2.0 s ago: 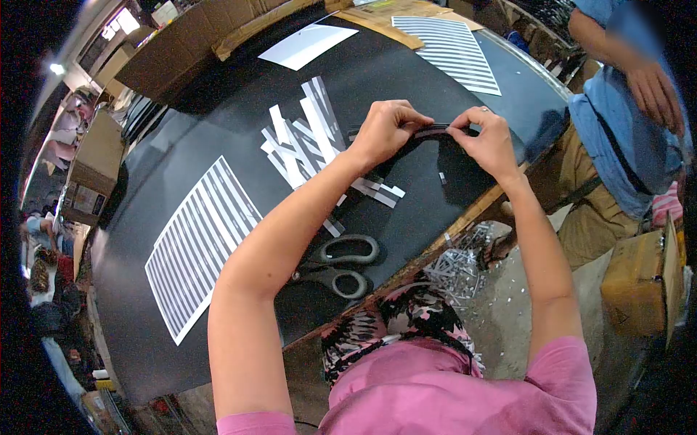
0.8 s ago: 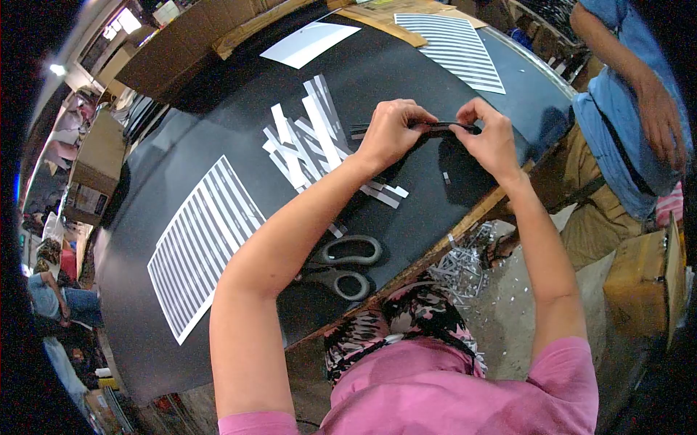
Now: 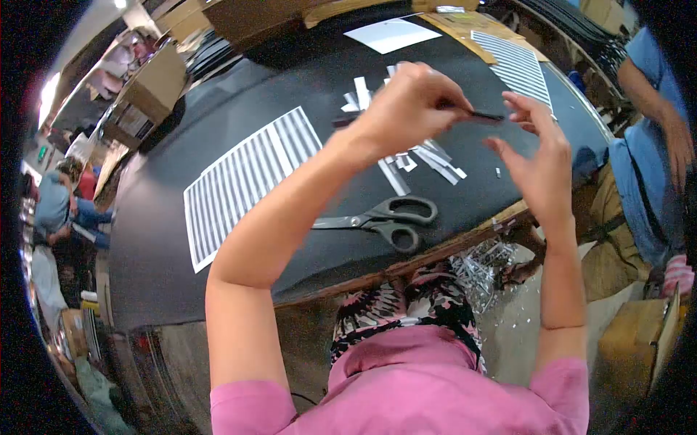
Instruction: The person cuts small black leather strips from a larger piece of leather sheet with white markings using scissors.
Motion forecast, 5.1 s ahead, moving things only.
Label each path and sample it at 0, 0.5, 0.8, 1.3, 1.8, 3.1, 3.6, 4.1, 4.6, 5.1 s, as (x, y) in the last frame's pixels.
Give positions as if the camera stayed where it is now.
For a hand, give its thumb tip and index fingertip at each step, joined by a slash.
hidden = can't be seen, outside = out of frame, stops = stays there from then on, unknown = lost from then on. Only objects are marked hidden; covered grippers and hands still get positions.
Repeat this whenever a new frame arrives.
black-handled scissors: (370, 223) (387, 227) (435, 270) (451, 282) (446, 278) (448, 277) (453, 299) (436, 215) (410, 201) (458, 294)
bundle of black and white strips: (436, 113) (293, 214) (312, 255) (368, 280) (372, 282) (370, 285) (368, 309) (375, 306) (354, 311) (335, 302)
left hand: (459, 115)/(464, 107) (303, 193)/(309, 191) (329, 234)/(335, 234) (392, 266)/(392, 262) (397, 268)/(398, 264) (397, 272)/(399, 267) (399, 297)/(402, 294) (385, 293)/(387, 271) (351, 323)/(368, 303) (334, 311)/(349, 283)
right hand: (496, 139)/(504, 110) (415, 247)/(398, 218) (452, 310)/(447, 272) (435, 341)/(447, 298) (427, 332)/(441, 289) (429, 333)/(441, 291) (433, 350)/(446, 319) (405, 284)/(417, 245) (384, 277)/(389, 230) (423, 359)/(432, 300)

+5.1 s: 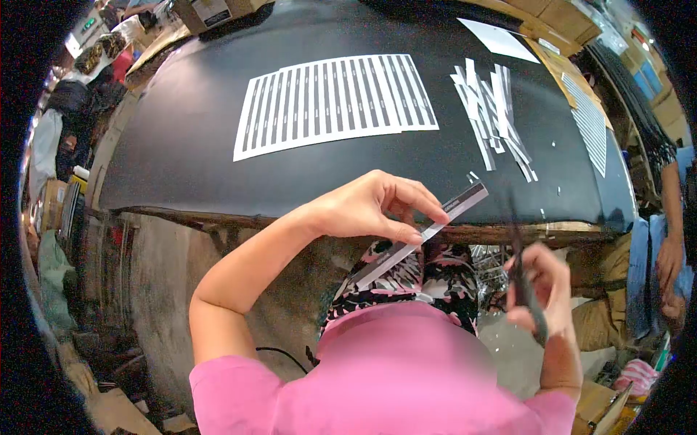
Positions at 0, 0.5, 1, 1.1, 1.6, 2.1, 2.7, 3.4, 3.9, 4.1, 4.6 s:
black-handled scissors: (519, 272) (462, 282) (457, 281) (457, 281) (459, 284) (452, 278) (458, 236) (500, 122) (461, 100) (457, 97) (487, 112)
bundle of black and white strips: (423, 236) (425, 244) (426, 245) (426, 244) (430, 245) (428, 242) (424, 190) (407, 178) (395, 160) (393, 157) (367, 138)
left hand: (419, 246)/(444, 221) (422, 256)/(449, 230) (419, 257)/(448, 230) (419, 257)/(448, 231) (424, 257)/(453, 231) (425, 256)/(452, 232) (424, 204)/(451, 178) (402, 190)/(430, 165) (390, 165)/(393, 156) (393, 158)/(393, 162) (365, 137)/(367, 145)
right hand: (497, 318)/(511, 265) (460, 332)/(464, 301) (458, 331)/(462, 300) (459, 331)/(463, 300) (455, 327)/(464, 301) (458, 315)/(463, 299) (454, 283)/(459, 259) (479, 153)/(492, 128) (444, 134)/(454, 111) (442, 130)/(452, 110) (466, 141)/(480, 123)

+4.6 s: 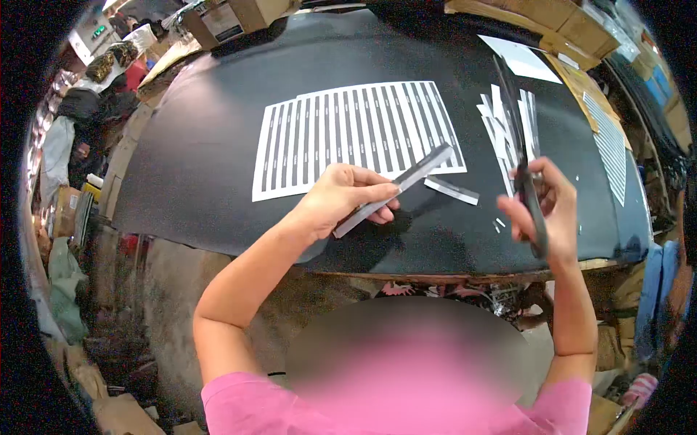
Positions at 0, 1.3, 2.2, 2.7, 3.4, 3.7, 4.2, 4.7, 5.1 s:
black-handled scissors: (522, 169) (470, 262) (469, 269) (463, 278) (477, 287) (411, 235) (392, 230) stops
bundle of black and white strips: (394, 188) (452, 224) (452, 236) (448, 246) (397, 245) (362, 202) (349, 204) (396, 185) (479, 202)
short stack of black and white strips: hidden hidden hidden hidden (481, 237) (481, 237) (481, 237) (475, 242) (583, 204)
left hand: (393, 188)/(394, 194) (447, 233)/(430, 163) (450, 242)/(442, 180) (445, 252)/(432, 192) (432, 233)/(424, 181) (384, 176)/(376, 145) (367, 181)/(362, 160) (427, 164)/(421, 132) (482, 210)/(493, 167)
right hand: (498, 202)/(512, 178) (450, 307)/(464, 282) (449, 307)/(462, 289) (446, 305)/(456, 301) (453, 327)/(477, 297) (404, 265)/(444, 247) (465, 239)/(455, 212) (480, 246)/(481, 232) (577, 209)/(583, 197)

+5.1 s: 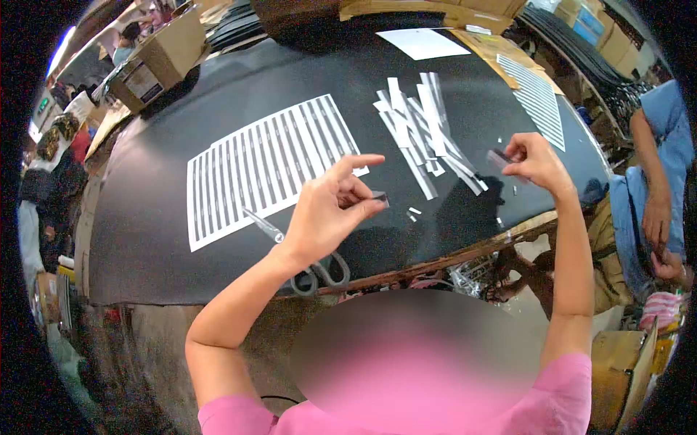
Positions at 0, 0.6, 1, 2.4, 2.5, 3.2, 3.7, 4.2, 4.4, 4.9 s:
bundle of black and white strips: (372, 200) (394, 217) (399, 228) (362, 224) stops
short black and white strip: (357, 172) (357, 172) (357, 172) (351, 194) (349, 195) hidden hidden hidden hidden hidden
left hand: (378, 207)/(378, 162) (397, 224)/(407, 162) (395, 232)/(415, 183) (337, 228)/(346, 221) (339, 228)/(347, 223) (339, 230)/(348, 217) (337, 231)/(354, 218) (336, 232)/(353, 218) (333, 231)/(353, 218) (333, 239)/(352, 220)
right hand: (503, 172)/(508, 157) (420, 214)/(416, 204) (412, 226)/(406, 204) (371, 198)/(376, 182) (366, 198)/(374, 187) (381, 235)/(385, 230) (385, 229)/(387, 227) stops

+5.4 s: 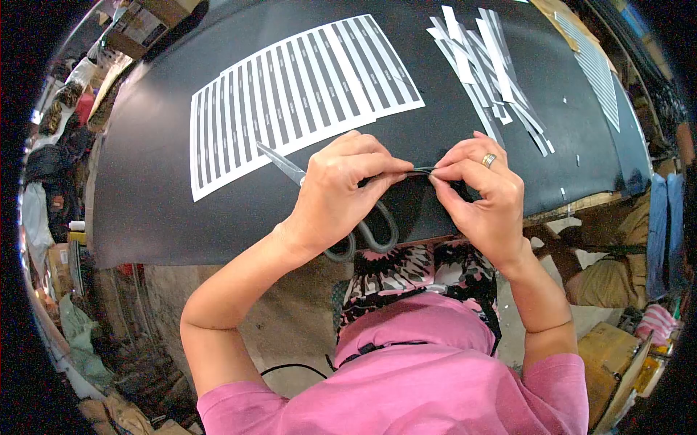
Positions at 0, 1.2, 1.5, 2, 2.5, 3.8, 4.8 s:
black-handled scissors: (330, 203) (317, 197) (388, 232) (512, 255) (474, 263) (494, 275) (548, 218)
bundle of black and white strips: (419, 171) (264, 201) (298, 222) (401, 235) (431, 250) (459, 260) (492, 240)
left hand: (393, 178)/(407, 164) (253, 204)/(262, 197) (283, 222)/(293, 212) (394, 239)/(396, 229) (429, 251)/(428, 242) (457, 260)/(455, 254) (481, 259)/(444, 154)
right hand: (441, 179)/(447, 178) (343, 238)/(335, 202) (433, 272)/(425, 233) (480, 308)/(500, 263) (462, 332)/(472, 274) (476, 347)/(493, 287) (512, 268)/(537, 224)

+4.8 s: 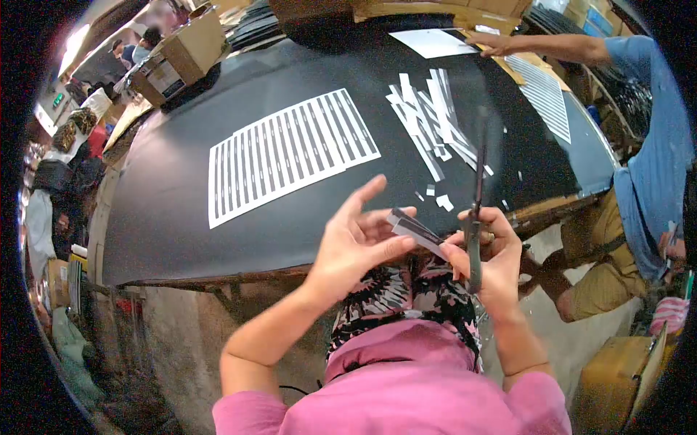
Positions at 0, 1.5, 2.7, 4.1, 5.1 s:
black-handled scissors: (477, 217) (433, 267) (441, 272) (378, 210) (378, 210)
bundle of black and white strips: (420, 233) (384, 256) (392, 259) (397, 137) (497, 96)
left hand: (409, 242)/(382, 181) (402, 246)/(405, 257) (415, 253)/(415, 266) (403, 122)/(407, 131) (495, 85)/(489, 88)
right hand: (441, 252)/(459, 219) (424, 315)/(435, 280) (430, 311)/(440, 285) (399, 149)/(409, 140) (515, 139)/(517, 141)

